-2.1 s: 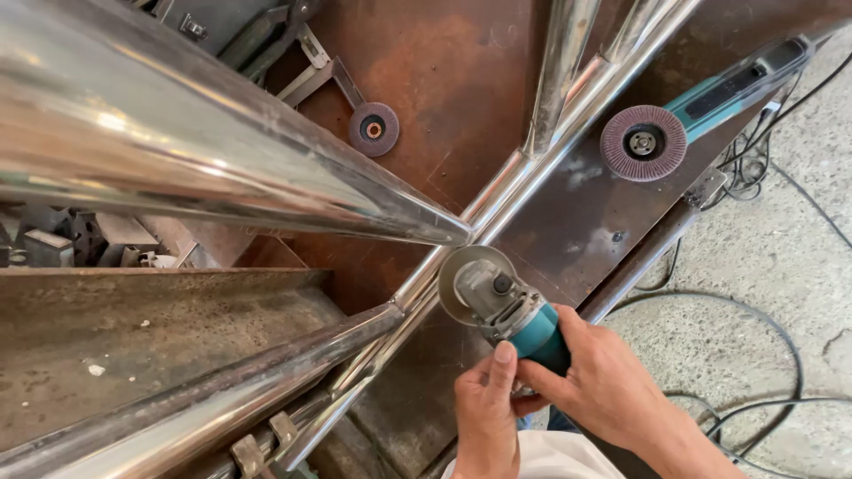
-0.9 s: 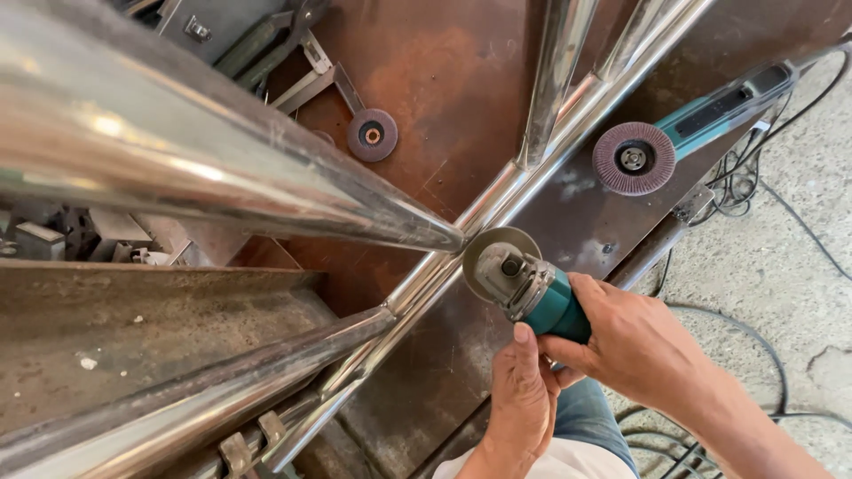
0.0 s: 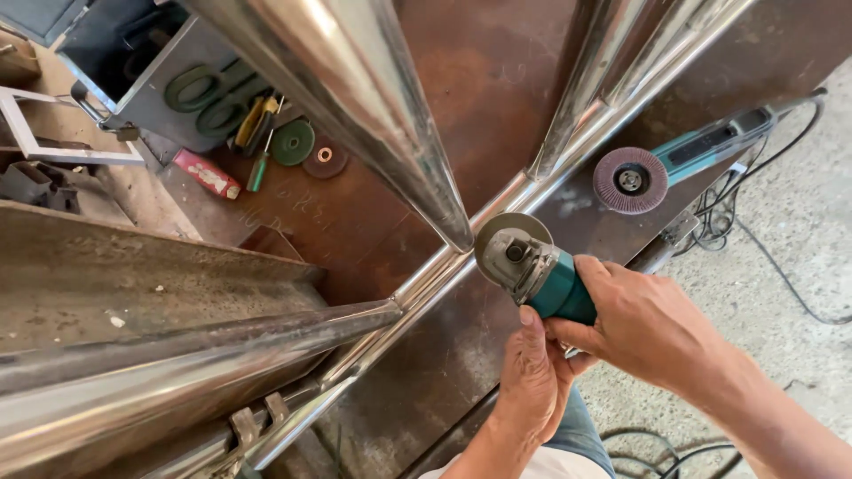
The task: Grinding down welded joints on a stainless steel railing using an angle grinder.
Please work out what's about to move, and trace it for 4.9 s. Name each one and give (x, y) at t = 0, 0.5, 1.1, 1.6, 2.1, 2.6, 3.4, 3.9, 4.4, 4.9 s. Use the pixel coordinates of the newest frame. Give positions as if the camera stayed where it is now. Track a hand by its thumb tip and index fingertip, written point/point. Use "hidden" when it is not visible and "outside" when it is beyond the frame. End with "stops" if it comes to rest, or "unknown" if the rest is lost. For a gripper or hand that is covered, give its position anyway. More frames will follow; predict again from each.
teal and black angle grinder with red switch: (564, 289) (587, 333) (573, 296) (553, 313) (539, 329) (541, 331) (570, 314) (571, 300) (574, 306) (579, 311)
left hand: (575, 321)/(584, 311) (595, 347)/(576, 321) (585, 314)/(545, 300) (567, 337)/(529, 319) (551, 357)/(512, 328) (554, 362)/(511, 325) (538, 322)/(578, 336) (541, 318)/(585, 331) (545, 323)/(585, 347) (547, 330)/(591, 332)
right hand: (588, 295)/(598, 283) (606, 297)/(569, 320) (585, 253)/(544, 266) (572, 274)/(518, 297) (553, 299)/(501, 317) (544, 306)/(494, 316) (548, 338)/(577, 326) (556, 335)/(584, 317) (562, 345)/(581, 314) (561, 352)/(586, 321)

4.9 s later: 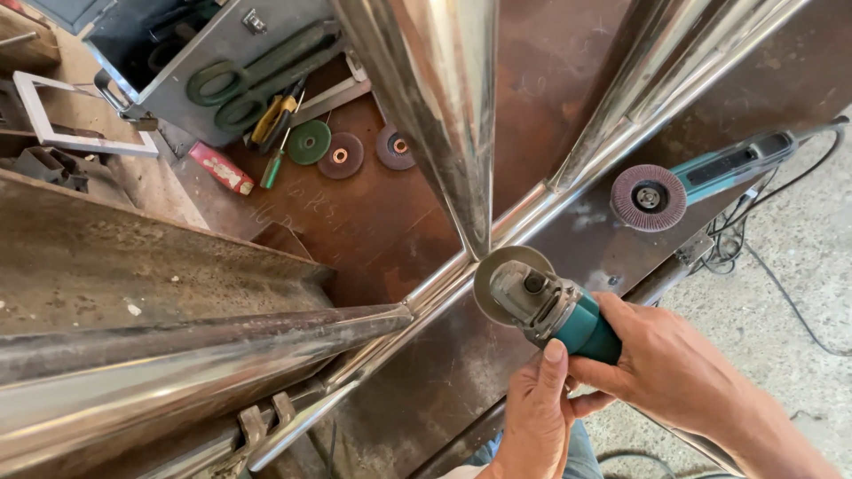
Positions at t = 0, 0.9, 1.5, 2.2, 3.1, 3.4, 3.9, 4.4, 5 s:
teal and black angle grinder with red switch: (583, 329) (569, 343) (566, 334) (575, 320) (600, 348) (592, 323) (601, 329) (577, 348) (568, 337)
left hand: (552, 346)/(593, 351) (548, 352)/(567, 365) (538, 349)/(571, 367) (555, 340)/(592, 346) (601, 361)/(592, 343) (603, 339)/(568, 323) (641, 412)/(589, 352) (601, 435)/(554, 395) (579, 377)/(572, 351)
right hand: (564, 368)/(590, 340) (547, 371)/(558, 346) (548, 365)/(563, 343) (562, 356)/(586, 328) (601, 328)/(582, 330) (609, 282)/(568, 301) (622, 282)/(559, 307) (558, 369)/(564, 341) (553, 358)/(550, 343)

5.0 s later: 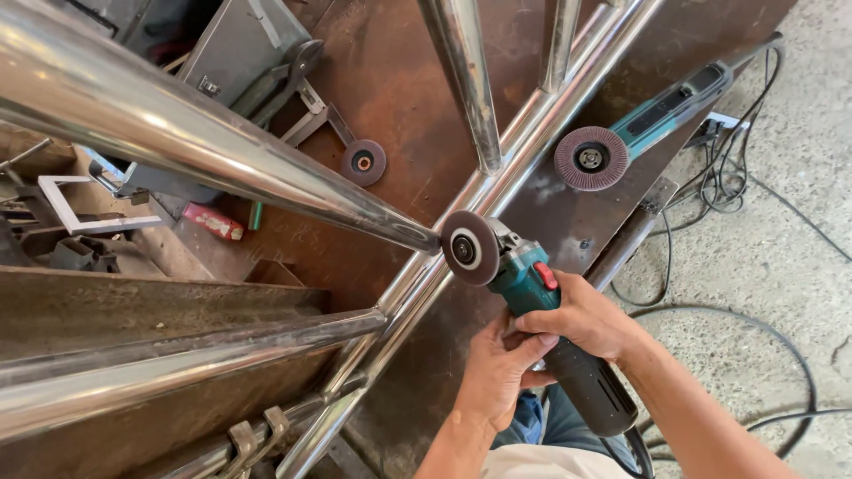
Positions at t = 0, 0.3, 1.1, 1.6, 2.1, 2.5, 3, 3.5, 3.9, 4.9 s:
teal and black angle grinder with red switch: (538, 301) (536, 308) (520, 325) (520, 325) (522, 326) (527, 325) (624, 318) (552, 287) (556, 290) (539, 319)
left hand: (550, 337)/(547, 313) (548, 346)/(540, 319) (535, 356)/(524, 335) (535, 357)/(525, 338) (538, 359)/(524, 337) (543, 361)/(526, 338) (648, 415)/(657, 396) (535, 309)/(575, 312) (537, 314)/(574, 308) (523, 325)/(548, 336)
right hand: (526, 324)/(525, 310) (526, 330)/(521, 318) (522, 340)/(511, 332) (522, 341)/(511, 328) (521, 340)/(508, 320) (528, 342)/(514, 327) (620, 335)/(596, 305) (551, 333)/(569, 288) (559, 338)/(573, 291) (528, 356)/(550, 324)

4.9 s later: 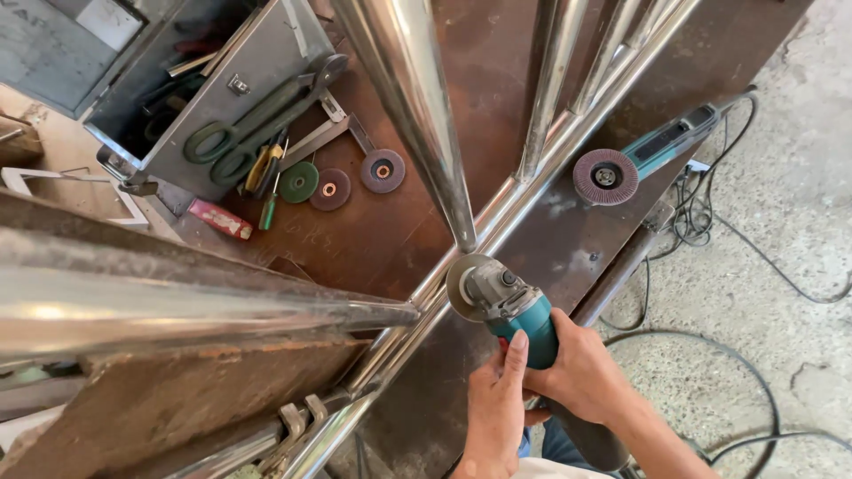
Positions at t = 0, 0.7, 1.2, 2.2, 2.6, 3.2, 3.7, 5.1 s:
teal and black angle grinder with red switch: (530, 333) (529, 324) (530, 320) (660, 329) (630, 308) (563, 270) (564, 266) (587, 260)
left hand: (518, 336)/(538, 350) (512, 331)/(532, 343) (515, 326)/(534, 337) (463, 309)/(396, 306) (467, 318)/(449, 323) (555, 275)/(569, 280) (554, 273)/(569, 278) (576, 268)/(591, 282)
right hand: (518, 368)/(538, 339) (515, 360)/(539, 339) (521, 359)/(542, 332) (656, 378)/(664, 325) (637, 348)/(635, 306) (558, 304)/(579, 277) (558, 302)/(574, 266) (588, 299)/(590, 257)

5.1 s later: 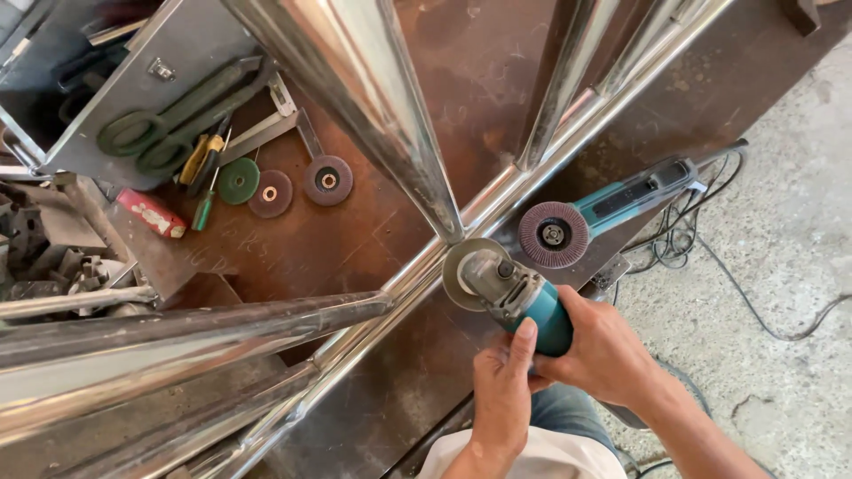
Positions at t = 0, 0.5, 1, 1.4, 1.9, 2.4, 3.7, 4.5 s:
teal and black angle grinder with red switch: (543, 315) (547, 313) (553, 309) (550, 305) (546, 315) (542, 319) (529, 331) (643, 400)
left hand: (526, 329)/(543, 340) (526, 326)/(547, 343) (532, 326)/(558, 327) (526, 319)/(555, 327) (529, 323)/(551, 339) (533, 325)/(548, 345) (528, 337)/(542, 342) (379, 308)/(352, 305)
right hand: (537, 359)/(548, 309) (545, 364)/(547, 300) (558, 358)/(553, 294) (553, 352)/(553, 290) (544, 361)/(553, 319) (537, 366)/(530, 317) (538, 371)/(531, 325) (625, 432)/(638, 406)

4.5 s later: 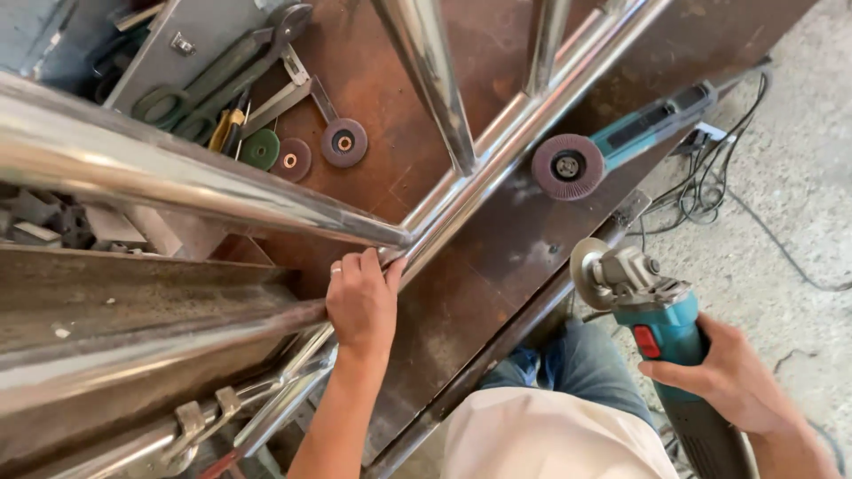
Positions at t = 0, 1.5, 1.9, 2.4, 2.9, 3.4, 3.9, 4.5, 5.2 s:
teal and black angle grinder with red switch: (668, 341) (721, 414) (660, 384) (617, 336) (524, 250) (512, 225) (524, 199) (539, 219) (555, 217)
left hand: (401, 260)/(375, 257) (325, 317)/(341, 277) (377, 253)/(393, 217) (446, 256)/(440, 218) (512, 256)/(533, 268) (491, 229)/(520, 233) (494, 207)/(535, 211) (522, 223)/(553, 229) (536, 228)/(537, 222)
right hand: (650, 371)/(664, 348) (707, 439)/(707, 416) (650, 413)/(650, 385) (602, 359)/(598, 325) (510, 285)/(544, 252) (504, 267)/(541, 209) (517, 245)/(555, 184) (538, 269)/(553, 208) (564, 208)/(534, 235)

